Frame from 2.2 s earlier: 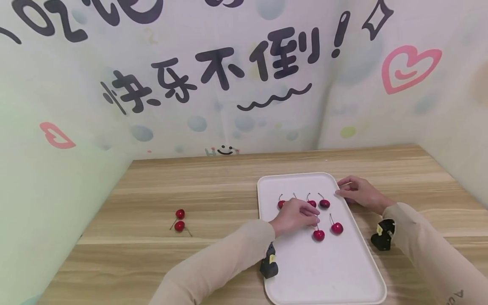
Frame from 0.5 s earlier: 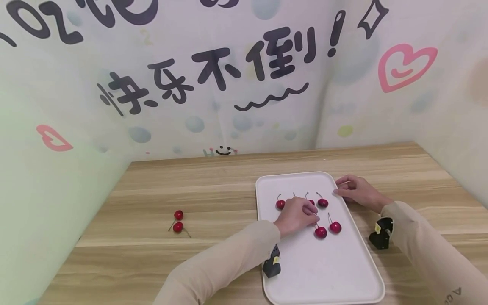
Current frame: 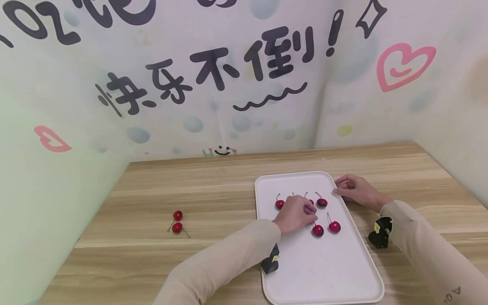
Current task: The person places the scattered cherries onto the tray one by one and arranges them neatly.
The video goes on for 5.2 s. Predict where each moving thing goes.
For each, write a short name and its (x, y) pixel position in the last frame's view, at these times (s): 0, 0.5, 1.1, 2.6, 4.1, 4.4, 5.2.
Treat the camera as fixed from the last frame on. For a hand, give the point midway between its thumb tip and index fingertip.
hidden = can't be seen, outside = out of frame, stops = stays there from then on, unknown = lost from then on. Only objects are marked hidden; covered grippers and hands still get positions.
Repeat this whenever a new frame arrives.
left hand: (316, 215) (316, 215) (315, 214) (314, 214) (219, 197) (192, 198) (175, 219)

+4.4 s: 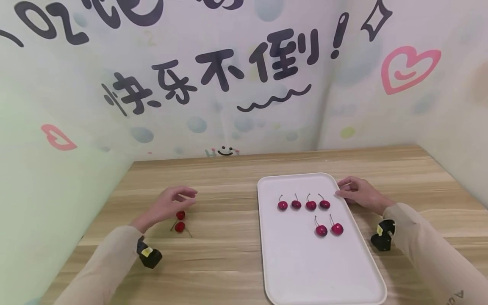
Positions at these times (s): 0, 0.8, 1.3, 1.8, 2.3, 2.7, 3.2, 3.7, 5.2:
red cherry with stem: (181, 215) (181, 215) (183, 217) (183, 219) (181, 217) (177, 213) (184, 210) (200, 205) (282, 231)
left hand: (196, 197) (178, 218) (180, 221) (179, 223) (175, 218) (175, 208) (181, 204) (196, 198) (284, 217)

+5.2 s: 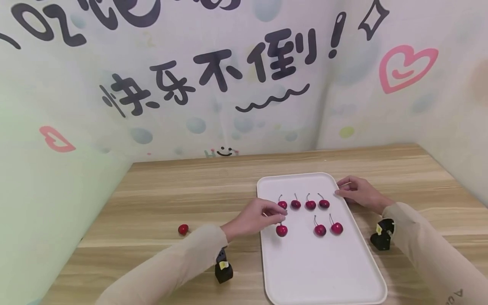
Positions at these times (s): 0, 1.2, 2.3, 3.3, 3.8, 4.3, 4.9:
red cherry with stem: (281, 230) (301, 232) stops
left hand: (284, 216) (300, 220) (300, 220) (299, 220) stops

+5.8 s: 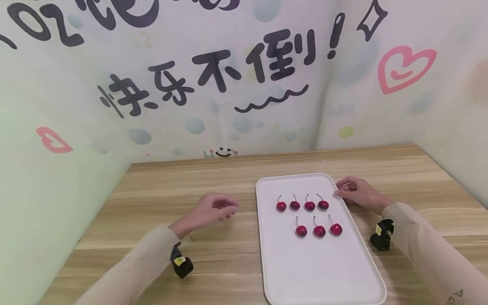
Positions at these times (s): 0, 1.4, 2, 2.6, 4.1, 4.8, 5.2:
red cherry with stem: (182, 231) (182, 231) (188, 227) (194, 224) (278, 230) (284, 232) (285, 232)
left hand: (236, 207) (195, 238) (197, 229) (206, 214) (281, 214) (285, 218) (285, 219)

